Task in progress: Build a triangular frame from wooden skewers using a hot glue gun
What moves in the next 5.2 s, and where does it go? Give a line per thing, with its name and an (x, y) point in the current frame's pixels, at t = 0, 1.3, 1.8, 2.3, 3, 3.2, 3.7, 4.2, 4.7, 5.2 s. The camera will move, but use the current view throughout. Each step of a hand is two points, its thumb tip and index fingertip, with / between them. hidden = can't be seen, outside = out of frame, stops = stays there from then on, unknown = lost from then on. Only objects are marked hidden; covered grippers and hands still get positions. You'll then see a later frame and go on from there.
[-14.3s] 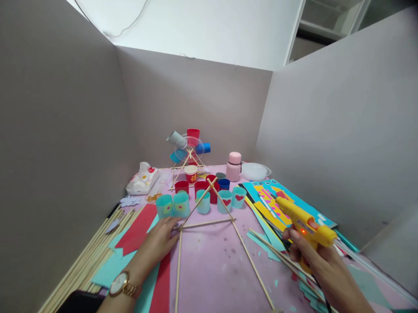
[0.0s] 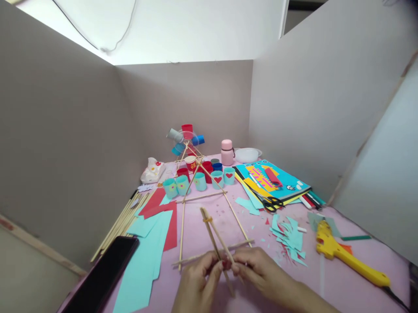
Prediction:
pair of skewers joined in a V: (218, 245) (221, 244) (224, 259) (264, 208) (263, 197) (262, 198) (260, 199) (264, 193) (263, 198) (231, 206)
skewer frame with square base and triangle: (204, 198) (204, 198) (204, 198) (204, 198) (203, 197) (203, 196) (205, 194) (207, 190) (206, 189) (204, 192)
left hand: (225, 261)/(234, 263) (195, 276)/(201, 258) (190, 292)/(194, 272) (163, 248)/(164, 239) (180, 220)/(179, 228) (180, 218)/(180, 227) (181, 214)/(182, 221) (224, 244)/(224, 242) (223, 237)/(223, 239) (224, 233)/(228, 226)
right hand: (229, 265)/(238, 284) (243, 266)/(240, 277) (247, 276)/(246, 289) (265, 240)/(263, 251) (261, 224)/(259, 233) (260, 223)/(258, 232) (259, 221)/(257, 231) (262, 218)/(258, 227) (262, 221)/(258, 231) (234, 227)/(237, 239)

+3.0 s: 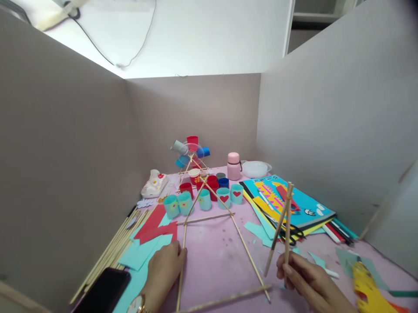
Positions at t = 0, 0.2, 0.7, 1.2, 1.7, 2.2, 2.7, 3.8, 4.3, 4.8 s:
pair of skewers joined in a V: (282, 228) (281, 229) (279, 230) (283, 222) (282, 228) (244, 240) (219, 230) (217, 237) stops
skewer frame with square base and triangle: (208, 219) (208, 218) (210, 216) (213, 212) (212, 211) (209, 214) stops
left hand: (182, 249)/(180, 259) (181, 247)/(180, 257) (183, 241)/(183, 250) (235, 289)/(234, 286) (233, 277)/(233, 280) (236, 280)/(240, 268) (213, 274)/(217, 268) (185, 272)/(193, 265) (186, 274)/(192, 265) (185, 277)/(192, 267)
right hand: (283, 267)/(280, 278) (282, 267)/(279, 278) (280, 263)/(277, 275) (284, 259)/(279, 270) (284, 264)/(279, 276) (250, 274)/(253, 290) (229, 271)/(228, 282) (249, 256)/(256, 269) (249, 255)/(253, 267) (250, 258)/(255, 271)

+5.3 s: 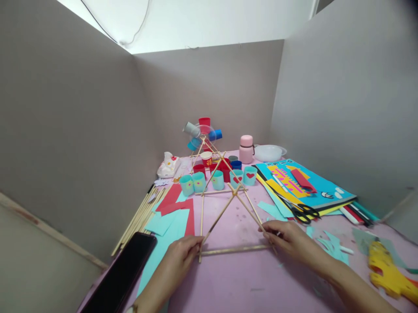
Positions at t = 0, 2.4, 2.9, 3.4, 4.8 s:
right hand: (265, 234)/(265, 242) (275, 247)/(273, 247) (274, 246)/(273, 246) (273, 245)/(274, 247) (281, 244)/(274, 246)

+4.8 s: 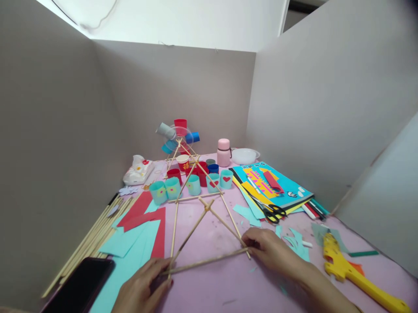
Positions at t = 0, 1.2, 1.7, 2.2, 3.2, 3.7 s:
pair of skewers joined in a V: (209, 230) (206, 223) (199, 212) (204, 219) (211, 223) (213, 222)
right hand: (254, 251)/(248, 254) (244, 240)/(244, 249) (244, 235)/(240, 236) (245, 238)/(244, 246) (250, 243)/(246, 238) (248, 248)/(245, 241)

